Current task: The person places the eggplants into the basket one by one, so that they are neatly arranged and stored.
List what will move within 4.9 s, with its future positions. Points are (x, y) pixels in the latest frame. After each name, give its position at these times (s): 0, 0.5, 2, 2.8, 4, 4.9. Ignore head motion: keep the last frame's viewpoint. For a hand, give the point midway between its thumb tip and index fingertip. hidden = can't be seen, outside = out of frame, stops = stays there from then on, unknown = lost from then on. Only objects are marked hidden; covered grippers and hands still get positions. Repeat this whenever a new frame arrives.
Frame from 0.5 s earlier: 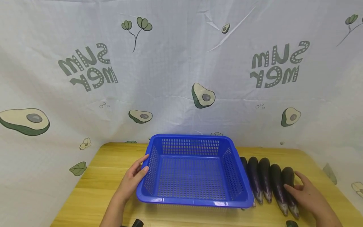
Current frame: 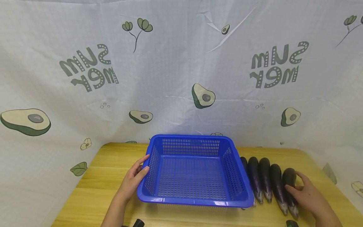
purple eggplant: (290, 190) (296, 182) (242, 155) (202, 151) (171, 163) (161, 170)
right hand: (300, 180) (311, 170) (251, 141) (208, 138) (174, 152) (166, 160)

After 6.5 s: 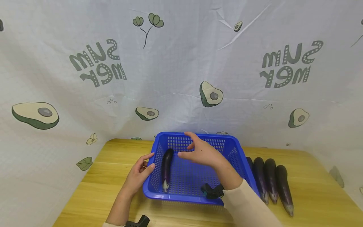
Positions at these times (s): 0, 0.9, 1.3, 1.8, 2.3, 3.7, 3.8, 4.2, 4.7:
purple eggplant: (284, 189) (284, 189) (284, 189) (284, 189) (284, 189) (286, 180) (283, 177) (268, 167) (245, 156)
right hand: (187, 143) (262, 153) (293, 161) (305, 175) (292, 176) (295, 164) (292, 161) (275, 151) (248, 139)

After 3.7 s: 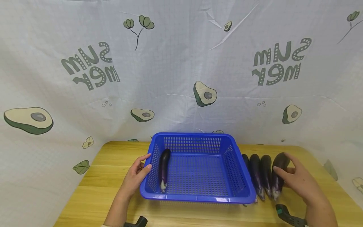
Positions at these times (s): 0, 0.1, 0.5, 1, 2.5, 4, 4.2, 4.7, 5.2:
purple eggplant: (278, 175) (276, 173) (260, 163) (237, 153) (176, 162) (173, 170) stops
right hand: (289, 160) (286, 157) (269, 147) (242, 137) (179, 151) (178, 157) (178, 158) (178, 156) (189, 142)

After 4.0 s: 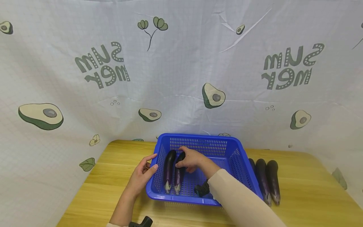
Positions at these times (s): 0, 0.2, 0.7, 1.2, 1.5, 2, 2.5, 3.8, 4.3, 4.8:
purple eggplant: (274, 181) (274, 181) (274, 181) (274, 181) (274, 181) (274, 181) (274, 181) (274, 181) (281, 183) (290, 173)
right hand: (184, 158) (183, 159) (184, 157) (195, 144) (213, 138) (260, 140) (297, 159) (282, 173) (286, 174) (296, 164)

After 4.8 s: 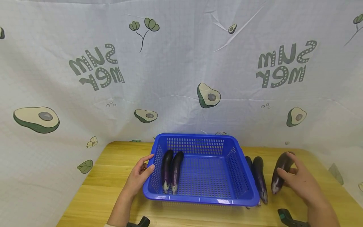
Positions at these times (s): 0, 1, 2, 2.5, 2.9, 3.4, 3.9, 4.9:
purple eggplant: (281, 172) (257, 158) (214, 150) (199, 156) (191, 162) (186, 167) (182, 170) (184, 171)
right hand: (291, 161) (265, 146) (218, 141) (203, 145) (194, 153) (189, 158) (187, 162) (189, 161)

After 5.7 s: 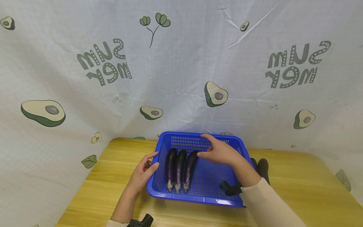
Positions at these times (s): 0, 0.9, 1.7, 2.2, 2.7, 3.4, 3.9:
purple eggplant: (264, 173) (264, 173) (264, 173) (270, 181) (275, 182) (281, 168) (265, 164)
right hand: (206, 145) (280, 157) (275, 169) (272, 169) (278, 167) (282, 150) (261, 144)

